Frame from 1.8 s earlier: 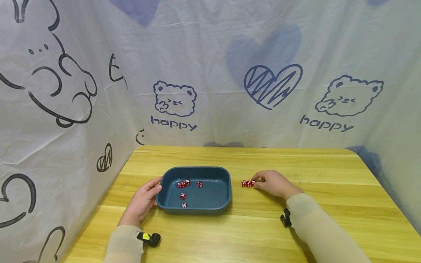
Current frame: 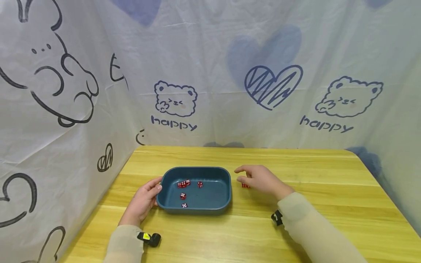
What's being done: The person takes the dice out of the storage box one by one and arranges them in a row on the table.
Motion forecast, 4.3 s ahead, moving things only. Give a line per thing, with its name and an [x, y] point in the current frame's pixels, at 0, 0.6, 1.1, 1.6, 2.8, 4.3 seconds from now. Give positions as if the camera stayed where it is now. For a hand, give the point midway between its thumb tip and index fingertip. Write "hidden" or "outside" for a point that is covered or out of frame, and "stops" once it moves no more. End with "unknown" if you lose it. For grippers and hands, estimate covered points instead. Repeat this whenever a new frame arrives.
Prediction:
right hand: [233, 174] [219, 177] [206, 183] [194, 190] [186, 201] [187, 202]

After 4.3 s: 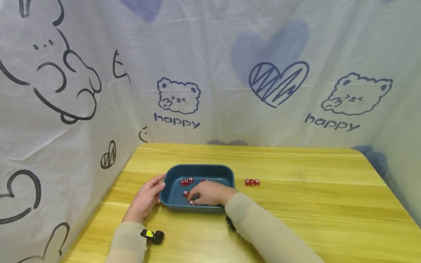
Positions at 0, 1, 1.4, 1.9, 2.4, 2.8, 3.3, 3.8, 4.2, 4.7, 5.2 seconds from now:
red die with white pips: [191, 202] [197, 191] [200, 189] [205, 188] [207, 186] [209, 183] [214, 180] [219, 178] [227, 176] [238, 174] [245, 175]
right hand: [190, 200] [195, 189] [199, 186] [203, 185] [205, 184] [208, 181] [211, 179] [216, 177] [223, 175] [234, 173] [241, 173]

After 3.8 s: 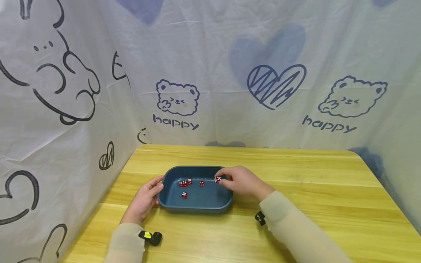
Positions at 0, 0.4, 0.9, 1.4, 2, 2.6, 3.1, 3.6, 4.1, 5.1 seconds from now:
red die with white pips: [218, 180] [225, 178] [236, 175] [243, 176] [253, 177] [258, 178] [261, 179] [262, 181] stops
right hand: [215, 178] [222, 176] [232, 174] [239, 174] [249, 174] [253, 175] [255, 176] [256, 178] stops

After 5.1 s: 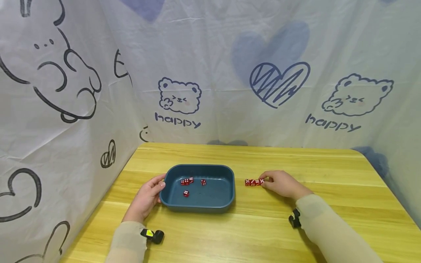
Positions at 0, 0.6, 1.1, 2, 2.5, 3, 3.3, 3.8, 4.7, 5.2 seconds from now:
right hand: [256, 179] [255, 177] [255, 175] [250, 173] [244, 173] [236, 174] [233, 174] [228, 175] [216, 177] [210, 178]

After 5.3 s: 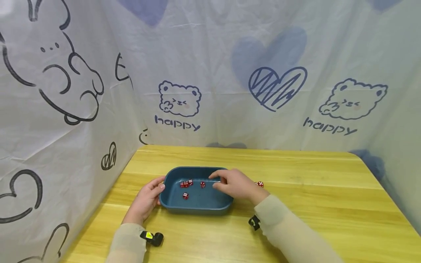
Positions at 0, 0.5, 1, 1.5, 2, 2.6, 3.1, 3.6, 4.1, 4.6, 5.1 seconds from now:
red die with white pips: [185, 196] [185, 196] [185, 196] [185, 196] [185, 196] [186, 196] [190, 199] [191, 201] [190, 199] [191, 192] [196, 186]
right hand: [209, 180] [204, 180] [198, 183] [190, 188] [184, 193] [186, 194] [188, 197] [189, 199] [187, 197] [188, 191] [193, 183]

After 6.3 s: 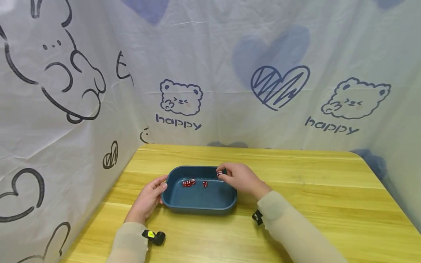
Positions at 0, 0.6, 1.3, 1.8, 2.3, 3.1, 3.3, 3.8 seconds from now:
red die with white pips: [220, 174] [234, 173] [255, 175] [265, 179] [268, 180] [267, 182] stops
right hand: [216, 173] [229, 172] [249, 173] [258, 176] [262, 178] [260, 180] stops

